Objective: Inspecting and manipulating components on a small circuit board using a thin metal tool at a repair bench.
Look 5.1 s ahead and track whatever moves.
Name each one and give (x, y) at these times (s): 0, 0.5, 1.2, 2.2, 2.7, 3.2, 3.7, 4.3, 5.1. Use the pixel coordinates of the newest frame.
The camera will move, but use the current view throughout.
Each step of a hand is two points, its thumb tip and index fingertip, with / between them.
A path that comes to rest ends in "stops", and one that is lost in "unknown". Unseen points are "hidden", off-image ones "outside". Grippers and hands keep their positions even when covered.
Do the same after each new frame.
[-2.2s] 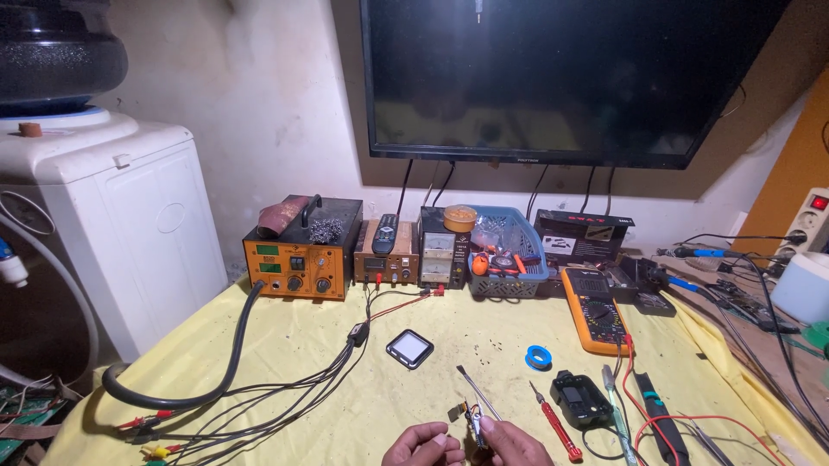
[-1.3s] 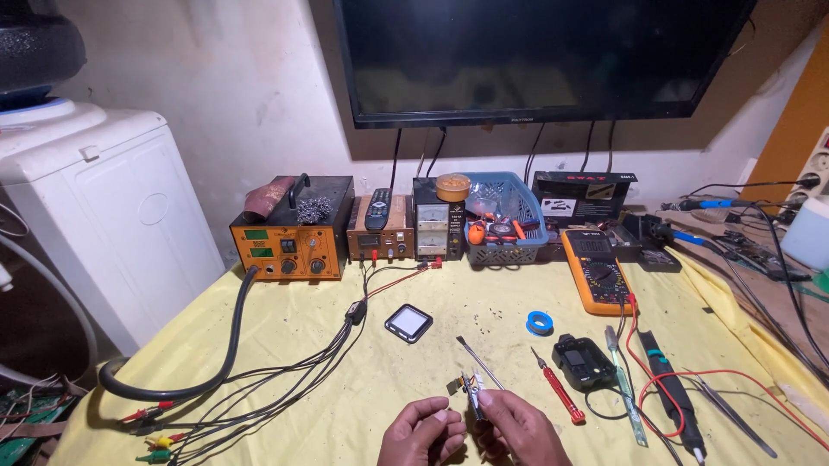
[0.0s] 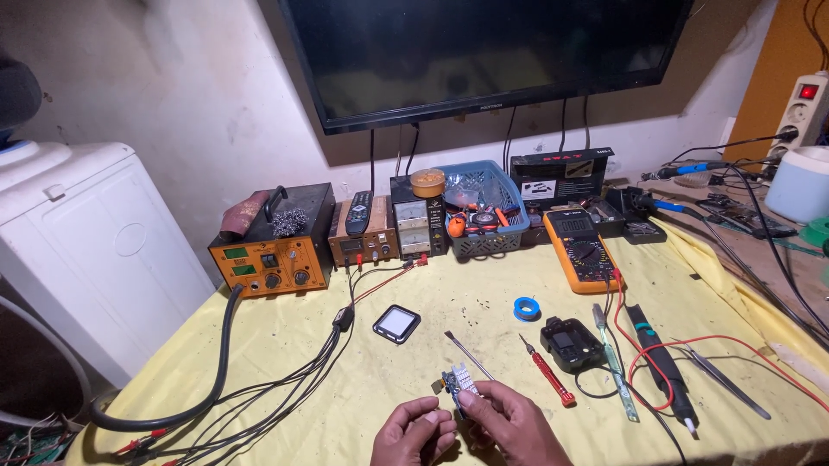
left hand: (435, 411)/(437, 403) (436, 413)/(437, 403) (436, 415)/(437, 404) (437, 411)/(439, 402) (435, 411)/(439, 403) (439, 408)/(440, 400) (446, 407)/(452, 401) (461, 378)/(471, 396) (452, 404)/(459, 399)
right hand: (461, 394)/(457, 406) (461, 395)/(457, 406) (458, 396)/(453, 399) (463, 399)/(455, 401) (462, 399)/(454, 404) (466, 394)/(460, 399) (464, 395)/(457, 399) (470, 399)/(462, 387) (469, 394)/(461, 411)

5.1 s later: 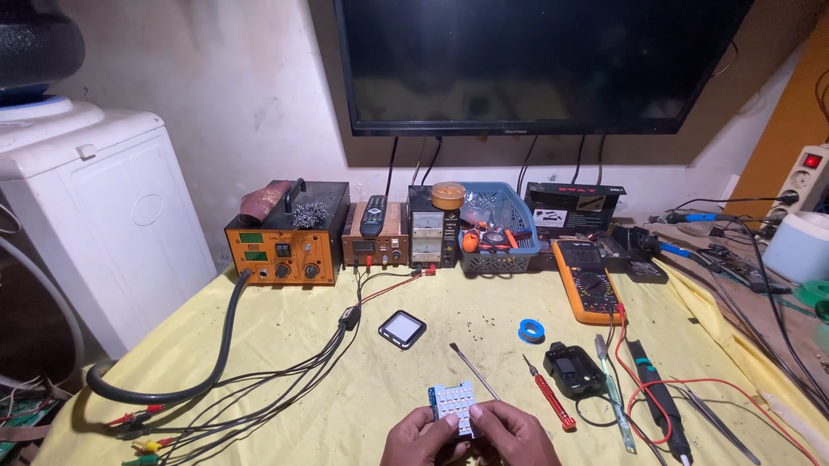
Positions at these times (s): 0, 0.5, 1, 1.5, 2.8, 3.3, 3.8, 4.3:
blue circuit board with white LED panel: (453, 408) (454, 411) (454, 406) (490, 407) (481, 411) (480, 414) stops
left hand: (455, 416)/(460, 412) (453, 417)/(459, 414) (441, 404)/(463, 402) (477, 424)/(486, 406) (494, 438)/(462, 391) (491, 443)/(463, 390) (493, 450)/(468, 398) (489, 450)/(464, 397)
right hand: (473, 408)/(463, 423) (476, 410)/(463, 427) (471, 418)/(467, 405) (480, 405)/(468, 418) (488, 399)/(478, 412) (487, 391)/(466, 407) (481, 399)/(477, 388) (488, 405)/(478, 390)

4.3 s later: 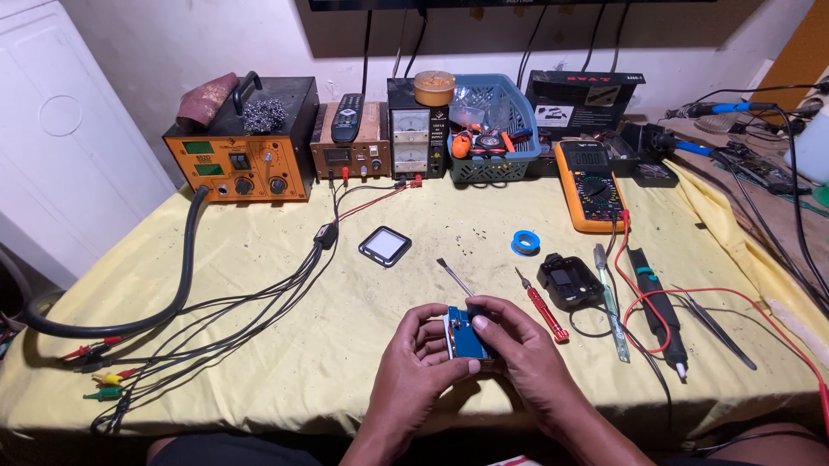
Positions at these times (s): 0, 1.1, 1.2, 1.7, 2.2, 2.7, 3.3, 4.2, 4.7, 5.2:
left hand: (477, 364)/(450, 312) (474, 362)/(445, 310) (472, 362)/(445, 309) (475, 361)/(446, 310) (475, 362)/(446, 309) (473, 359)/(446, 300) (478, 362)/(449, 305) (461, 336)/(448, 310) stops
right hand: (477, 319)/(466, 304) (500, 308)/(483, 302) (501, 306)/(482, 304) (492, 314)/(484, 306) (490, 308)/(482, 306) (487, 306)/(479, 304) (486, 308)/(480, 305) (482, 308)/(477, 306) stops

